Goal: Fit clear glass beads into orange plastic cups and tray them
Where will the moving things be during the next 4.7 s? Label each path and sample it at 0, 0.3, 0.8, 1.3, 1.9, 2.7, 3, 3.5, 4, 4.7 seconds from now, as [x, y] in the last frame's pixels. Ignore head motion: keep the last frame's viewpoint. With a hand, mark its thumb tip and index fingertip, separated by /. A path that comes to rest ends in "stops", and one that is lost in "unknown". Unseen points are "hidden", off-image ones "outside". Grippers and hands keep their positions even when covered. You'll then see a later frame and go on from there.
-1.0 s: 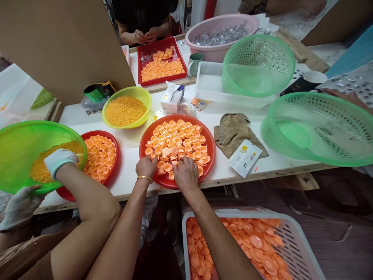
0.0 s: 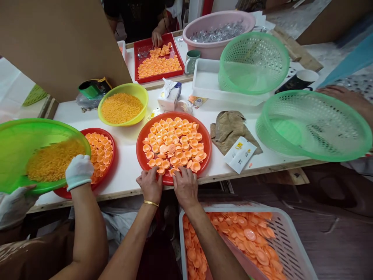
left hand: [160, 174]/[160, 170] [160, 160]/[158, 156] [162, 156]/[160, 159] [160, 155]/[158, 152] [153, 161]/[153, 156] [163, 147]/[162, 143] [163, 143]/[162, 141] [165, 144]/[163, 144] [158, 143]/[159, 143] [174, 150]/[175, 149]
right hand: [174, 175]/[174, 173] [171, 173]/[169, 168] [168, 171]/[167, 169] [169, 160]/[168, 157] [172, 154]/[170, 154] [170, 160]/[166, 159] [184, 163]/[183, 155] [198, 168]/[197, 159] [188, 171]/[185, 169] [180, 152]/[179, 148]

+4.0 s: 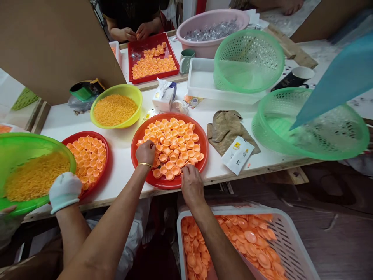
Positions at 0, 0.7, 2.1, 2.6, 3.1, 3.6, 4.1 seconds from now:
left hand: [153, 145]/[154, 145] [169, 152]/[171, 150] [188, 165]/[188, 164] [187, 166]/[187, 166] [183, 155]/[185, 154] [166, 144]/[167, 140] [174, 151]/[175, 152]
right hand: [184, 173]/[181, 171] [176, 154]/[175, 150] [231, 252]/[224, 249] [197, 163]/[200, 159] [197, 161]/[196, 156] [211, 154]/[212, 146] [213, 155]/[213, 148]

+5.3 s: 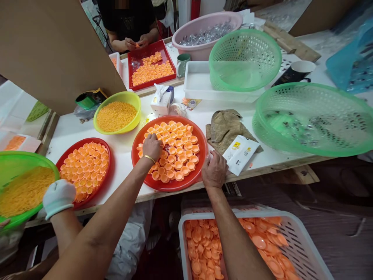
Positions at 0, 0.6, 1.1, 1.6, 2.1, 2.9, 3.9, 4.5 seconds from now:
left hand: [162, 145]/[164, 147] [151, 144]/[152, 139] [158, 141]/[158, 139] [156, 141]/[157, 143] [188, 124]/[188, 125] [190, 185]/[191, 172] [140, 148]/[141, 143] [139, 147]/[138, 149]

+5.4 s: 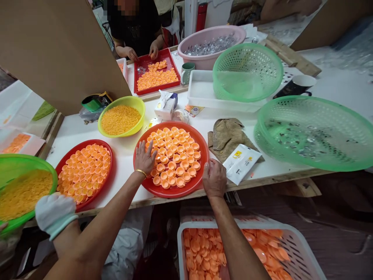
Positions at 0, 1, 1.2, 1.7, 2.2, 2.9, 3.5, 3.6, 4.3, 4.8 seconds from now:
left hand: [159, 152]/[155, 141] [186, 145]/[183, 134] [193, 143]/[190, 132] unknown
right hand: [208, 164]/[210, 159] [209, 164]/[210, 159] [209, 164]/[211, 159] [208, 164]/[210, 159] [207, 164]/[210, 160] [207, 164]/[209, 160] [207, 164]/[210, 160] [207, 164]/[210, 160] [210, 171]/[213, 162] [227, 259]/[229, 249]

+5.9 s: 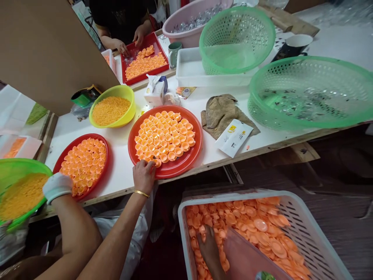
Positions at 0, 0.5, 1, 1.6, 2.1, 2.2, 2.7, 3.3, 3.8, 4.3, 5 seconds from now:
small orange plastic cup: hidden hidden [231, 247] [162, 169] [153, 164] [153, 164] hidden hidden hidden hidden hidden
handful of orange plastic cups: [203, 231] [208, 237] [198, 209] [184, 166] [171, 164] [170, 164] [190, 161] [180, 158] hidden hidden hidden
left hand: [155, 166]/[155, 164] [156, 169]/[157, 164] [223, 241]/[225, 225] [165, 172]/[168, 171] [162, 176]/[162, 169] [162, 175]/[163, 167] [170, 163]/[170, 165] [173, 163]/[172, 161] [177, 165]/[180, 159] stops
right hand: [200, 229]/[201, 224] [206, 238]/[206, 231] unknown

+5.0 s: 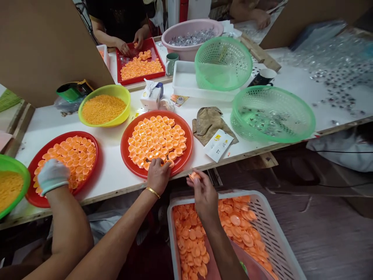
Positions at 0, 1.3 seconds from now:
left hand: [170, 165]/[172, 163] [179, 159]/[177, 160]
right hand: [196, 178]/[193, 171] [182, 160]/[180, 159]

